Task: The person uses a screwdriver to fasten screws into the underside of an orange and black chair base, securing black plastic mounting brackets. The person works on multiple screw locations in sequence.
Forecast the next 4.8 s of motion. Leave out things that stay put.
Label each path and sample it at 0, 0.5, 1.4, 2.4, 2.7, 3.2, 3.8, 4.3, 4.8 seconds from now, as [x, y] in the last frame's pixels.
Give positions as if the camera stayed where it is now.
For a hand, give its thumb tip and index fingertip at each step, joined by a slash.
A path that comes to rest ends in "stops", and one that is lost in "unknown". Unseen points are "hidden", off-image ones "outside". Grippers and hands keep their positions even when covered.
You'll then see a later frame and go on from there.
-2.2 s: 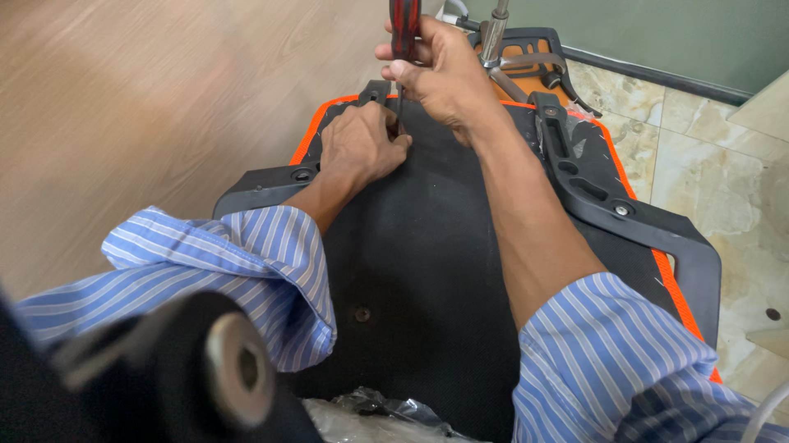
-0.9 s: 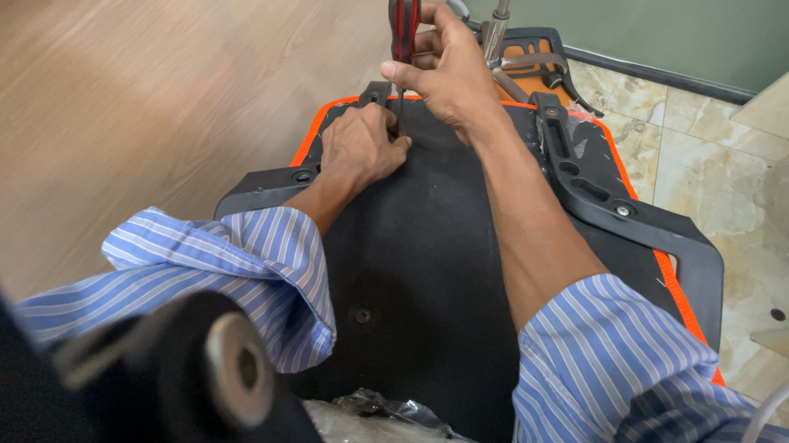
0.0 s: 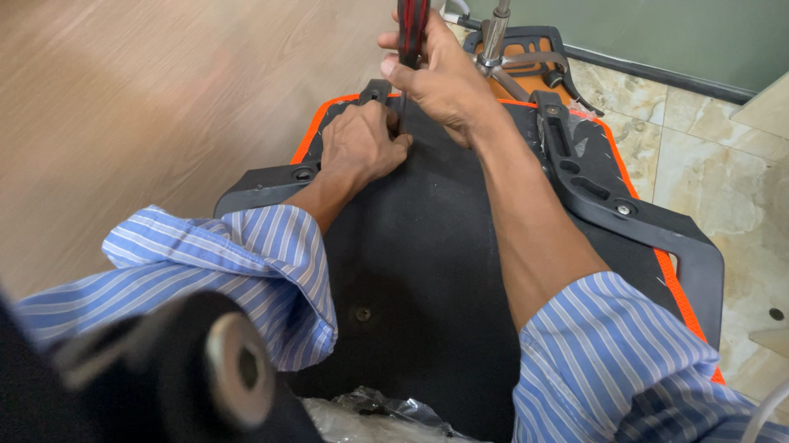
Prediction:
red and black handled screwdriver: [408, 52] [408, 53] [404, 55] [407, 55] [399, 55] [403, 55] [400, 53] [397, 54] [383, 60]
right hand: [382, 69]/[396, 11] [393, 76]/[393, 15] [388, 74]/[392, 29] [377, 63]/[391, 15] [378, 72]/[395, 26] [374, 69]/[392, 2] [386, 72]/[401, 26] [373, 71]/[382, 18] [377, 83]/[366, 49]

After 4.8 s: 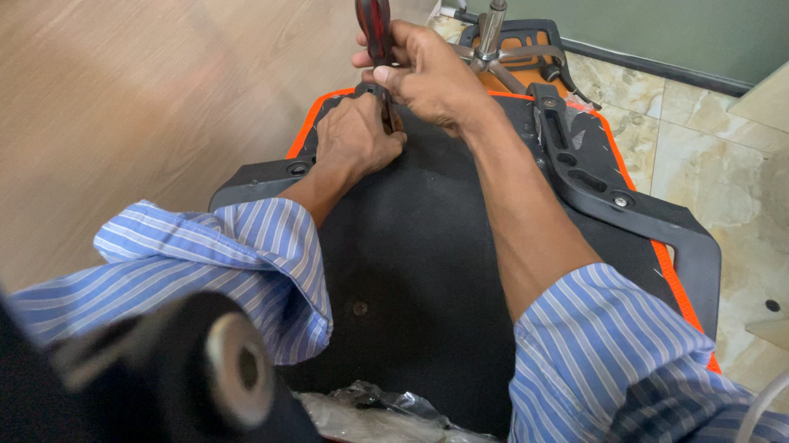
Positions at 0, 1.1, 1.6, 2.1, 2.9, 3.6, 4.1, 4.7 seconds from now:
red and black handled screwdriver: [381, 50] [402, 47] [397, 48] [400, 50] [408, 44] [401, 44] [394, 46] [403, 44]
right hand: [375, 74]/[364, 39] [383, 66]/[384, 23] [386, 63]/[382, 26] [384, 71]/[388, 41] [388, 58]/[398, 29] [385, 59]/[393, 26] [373, 73]/[381, 32] [384, 61]/[381, 23]

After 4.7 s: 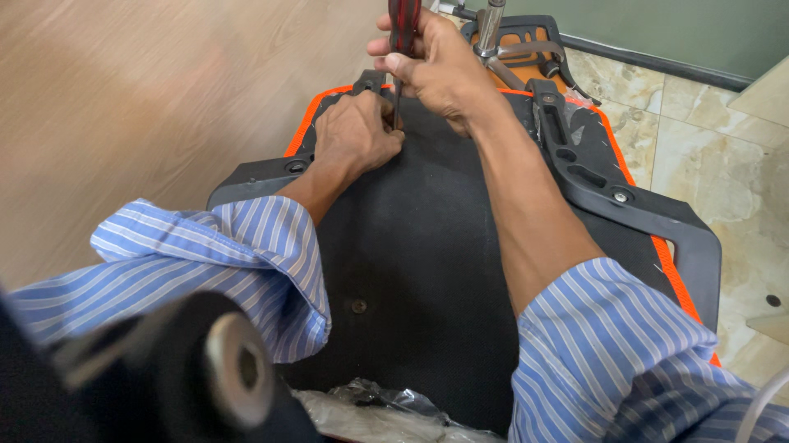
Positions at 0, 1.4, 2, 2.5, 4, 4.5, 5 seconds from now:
right hand: [382, 59]/[379, 21] [369, 45]/[384, 8] [378, 51]/[397, 10] [384, 37]/[397, 5] [374, 60]/outside [375, 55]/[380, 6] [384, 62]/[403, 25]

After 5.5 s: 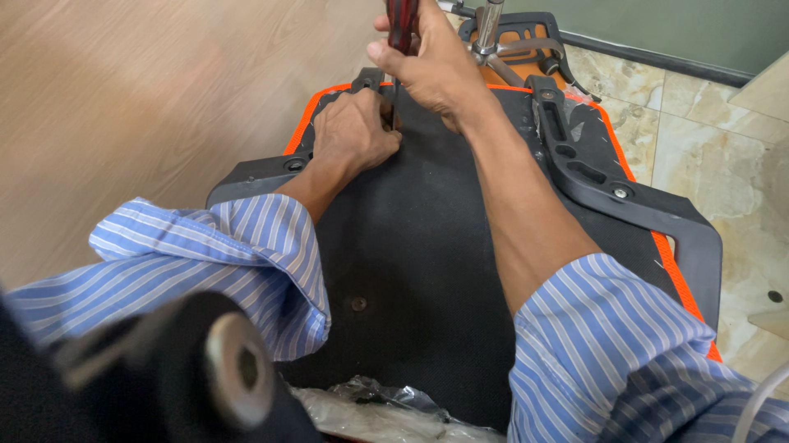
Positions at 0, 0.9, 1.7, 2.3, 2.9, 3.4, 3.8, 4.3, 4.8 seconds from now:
right hand: [366, 46]/[384, 5] [372, 55]/[375, 7] [378, 57]/[391, 23] [378, 42]/[392, 12] [378, 47]/[388, 10] [387, 43]/[402, 4] [383, 35]/[372, 11] [380, 39]/[391, 14] [378, 43]/[385, 5]

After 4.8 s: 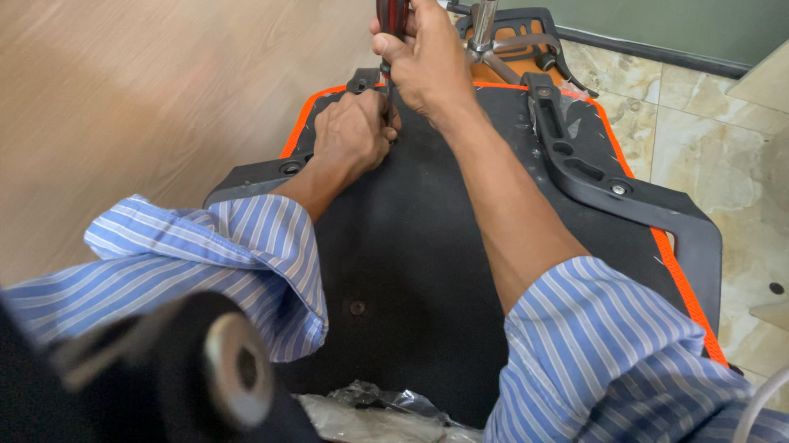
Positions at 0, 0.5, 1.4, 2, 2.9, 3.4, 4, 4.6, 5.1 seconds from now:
red and black handled screwdriver: [392, 25] [397, 28] [408, 29] [509, 72] [582, 112] [569, 112] [553, 112] [573, 101] [584, 80]
small black screw: hidden hidden hidden hidden [475, 139] [483, 153] [522, 124] [522, 125] [531, 127]
left hand: [383, 133]/[388, 133] [384, 135]/[388, 137] [391, 135]/[386, 130] [399, 89]/[405, 87] [483, 126]/[492, 103] [492, 111]/[500, 105] [517, 127]/[518, 114] [525, 138]/[524, 109] [533, 135]/[536, 117]
right hand: [376, 40]/[383, 1] [374, 40]/outside [399, 42]/[412, 16] [528, 43]/[533, 45] [635, 84]/[648, 102] unknown

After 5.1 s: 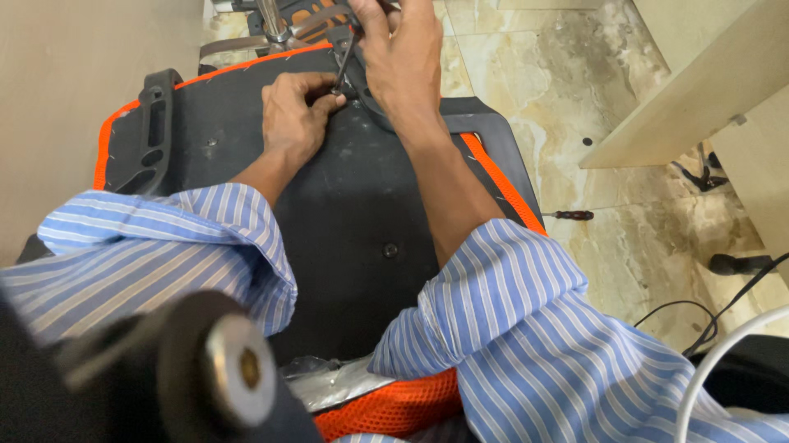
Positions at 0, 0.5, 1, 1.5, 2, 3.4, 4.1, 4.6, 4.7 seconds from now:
red and black handled screwdriver: [354, 34] outside outside outside outside [320, 42] outside outside [321, 0]
small black screw: [335, 91] [323, 80] [327, 82] stops
left hand: [339, 98]/[336, 80] [331, 89]/[328, 82] [332, 87]/[333, 84] stops
right hand: outside/[371, 1] outside outside outside outside outside [293, 5]/outside [304, 0]/outside [298, 5]/outside

